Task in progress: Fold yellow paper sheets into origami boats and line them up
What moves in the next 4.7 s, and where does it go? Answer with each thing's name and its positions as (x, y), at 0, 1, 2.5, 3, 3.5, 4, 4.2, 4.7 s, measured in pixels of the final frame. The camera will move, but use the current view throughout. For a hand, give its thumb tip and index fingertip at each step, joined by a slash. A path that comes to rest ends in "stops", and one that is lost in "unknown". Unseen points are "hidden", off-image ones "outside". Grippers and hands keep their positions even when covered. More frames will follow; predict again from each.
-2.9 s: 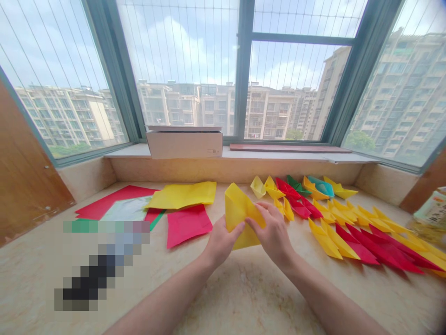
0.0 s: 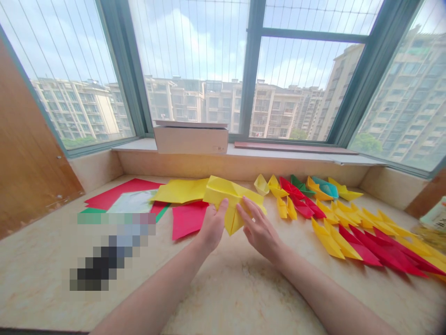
folded yellow paper: (233, 199) (243, 215) (235, 215) (249, 210) (252, 215) (260, 213) stops
left hand: (230, 199)/(233, 197) (238, 205)/(237, 198) (236, 207)/(243, 204) (239, 205)/(226, 207) (248, 224)/(244, 213) (248, 224)/(240, 232) (250, 223)/(245, 233) (249, 224)/(251, 219)
right hand: (251, 223)/(237, 206) (248, 221)/(242, 209) (252, 219)/(249, 223) (267, 205)/(265, 204) (263, 211)/(262, 213) (273, 201)/(276, 185) (277, 197)/(273, 192) (272, 201)/(268, 203)

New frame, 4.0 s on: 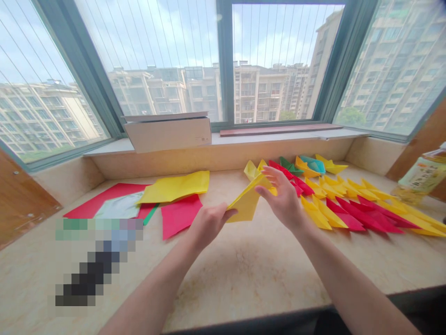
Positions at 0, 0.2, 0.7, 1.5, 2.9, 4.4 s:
folded yellow paper: (247, 201) (249, 203) (248, 201) (241, 214) (257, 204) (240, 177)
left hand: (236, 213)/(229, 223) (238, 212)/(234, 222) (237, 213)/(239, 207) (238, 215)/(230, 225) (238, 214)/(237, 223) (218, 191)/(219, 184)
right hand: (257, 187)/(260, 169) (261, 183)/(258, 177) (256, 187)/(254, 190) (244, 206)/(244, 205) (272, 177)/(270, 178) (273, 178)/(269, 171)

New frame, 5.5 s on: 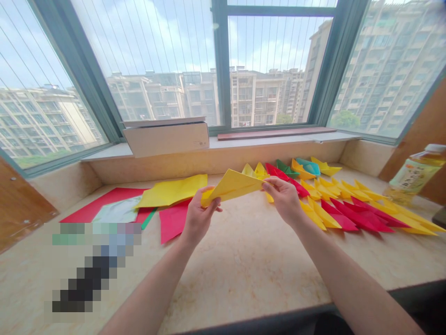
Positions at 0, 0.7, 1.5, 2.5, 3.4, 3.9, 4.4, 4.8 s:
folded yellow paper: (233, 184) (236, 179) (236, 180) (235, 179) (242, 181) (237, 179) (235, 178) (233, 180)
left hand: (222, 197)/(214, 189) (205, 194)/(210, 188) (211, 193)/(215, 186) (211, 191)/(209, 187) (225, 202)/(228, 203) (210, 192)/(214, 186) (209, 192)/(210, 192) (208, 191)/(209, 190)
right hand: (262, 183)/(262, 182) (264, 182)/(262, 181) (267, 180)/(268, 170) (265, 181)/(266, 181) (273, 178)/(274, 180) (268, 180)/(268, 181) (267, 180)/(268, 181) (262, 183)/(264, 183)

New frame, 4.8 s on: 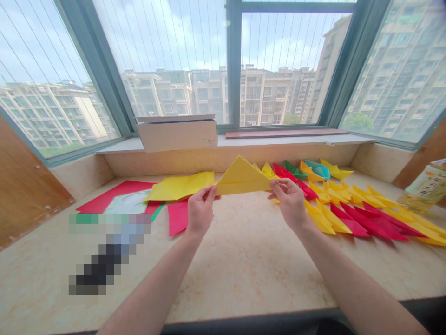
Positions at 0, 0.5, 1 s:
left hand: (216, 187)/(217, 186) (212, 190)/(213, 189) (221, 196)/(224, 190)
right hand: (271, 181)/(272, 182) (257, 195)/(259, 181) (266, 190)/(260, 183)

